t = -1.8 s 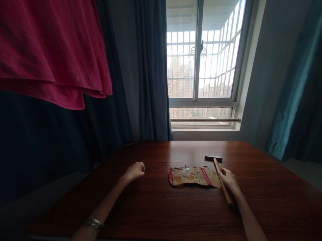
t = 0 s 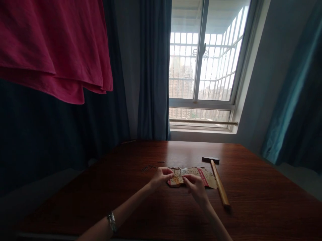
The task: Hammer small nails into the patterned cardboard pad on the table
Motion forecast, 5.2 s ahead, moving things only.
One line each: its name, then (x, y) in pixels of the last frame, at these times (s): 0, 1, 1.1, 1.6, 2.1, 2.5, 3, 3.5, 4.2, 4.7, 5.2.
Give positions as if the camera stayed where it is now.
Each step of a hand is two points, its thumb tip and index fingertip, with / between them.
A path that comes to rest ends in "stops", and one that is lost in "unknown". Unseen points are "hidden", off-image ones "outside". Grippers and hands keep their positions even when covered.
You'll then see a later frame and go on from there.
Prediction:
wooden-handled hammer: (217, 177) (217, 177) (217, 177) (217, 177) (217, 177) (217, 177) (217, 177) (217, 177) (217, 177) (217, 174) (220, 167)
patterned cardboard pad: (193, 176) (193, 176) (193, 176) (192, 171) stops
right hand: (183, 177)/(181, 178) (185, 166)/(183, 167) (185, 166)/(183, 167) (185, 163)/(183, 163) (185, 163)/(183, 163) (184, 164)/(182, 165) (184, 164)/(182, 165) (184, 164)/(182, 165) (203, 159)/(202, 156) (212, 168)/(215, 169) (216, 158)/(216, 159)

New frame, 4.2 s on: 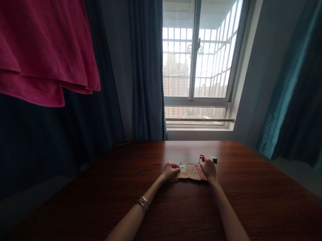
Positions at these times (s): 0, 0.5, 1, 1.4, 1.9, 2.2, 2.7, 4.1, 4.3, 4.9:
wooden-handled hammer: (215, 173) (215, 174) (218, 167) (200, 174) (194, 176) (193, 176) (194, 177) (193, 178) (194, 174) (192, 177)
right hand: (201, 160)/(200, 156) (210, 168)/(213, 168) (214, 158)/(214, 159) (196, 164)/(194, 165) (188, 165)/(189, 169) (186, 165)/(188, 169) (187, 165)/(187, 169) (186, 165)/(187, 169) (186, 164)/(186, 167) (185, 167)/(186, 169)

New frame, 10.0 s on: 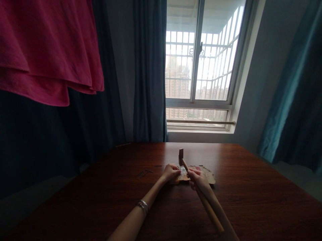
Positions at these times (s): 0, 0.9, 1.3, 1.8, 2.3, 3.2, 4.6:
wooden-handled hammer: (194, 183) (195, 183) (194, 185) (194, 184) (195, 185) (208, 180) (227, 185)
left hand: (181, 170)/(180, 172) (181, 171)/(180, 172) (181, 170)/(180, 172) (181, 170)/(181, 171) (181, 171)/(180, 172) (180, 175)/(180, 168) (180, 185)/(178, 166)
right hand: (188, 170)/(187, 173) (189, 171)/(186, 172) (188, 171)/(186, 172) (188, 172)/(185, 172) (189, 172)/(186, 172) (201, 172)/(202, 167) (223, 181)/(221, 176)

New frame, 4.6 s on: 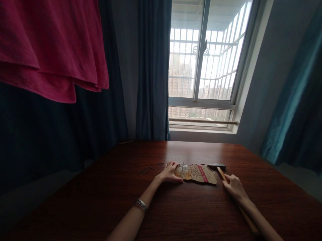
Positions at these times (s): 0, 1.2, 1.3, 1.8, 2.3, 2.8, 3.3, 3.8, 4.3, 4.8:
small dark nail: (160, 163) hidden hidden (161, 164) (162, 164) (176, 157) (188, 168) (189, 171) (198, 165) (191, 159)
left hand: (182, 183)/(180, 164) (174, 168)/(173, 159) (166, 161)/(167, 159) (159, 163)/(161, 165) (160, 163)/(162, 165) (176, 158)/(175, 159) (188, 169)/(187, 169) (189, 170)/(189, 172) (177, 157)/(177, 158) (180, 174)/(180, 164)
right hand: (225, 181)/(223, 176) (203, 169)/(201, 168) (204, 170)/(201, 170) (204, 169)/(201, 170) (205, 169)/(202, 169) (194, 171)/(192, 170) (189, 172)/(187, 171) (189, 172)/(188, 171) (197, 167)/(195, 167) (190, 160)/(189, 161)

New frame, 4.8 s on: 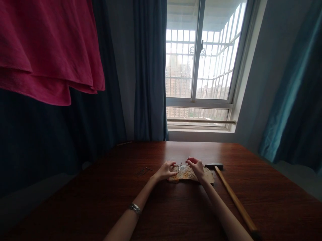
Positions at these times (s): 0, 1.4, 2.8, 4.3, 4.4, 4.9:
small dark nail: (188, 159) (183, 167) stops
right hand: (187, 160)/(187, 161) (184, 166)/(182, 167) stops

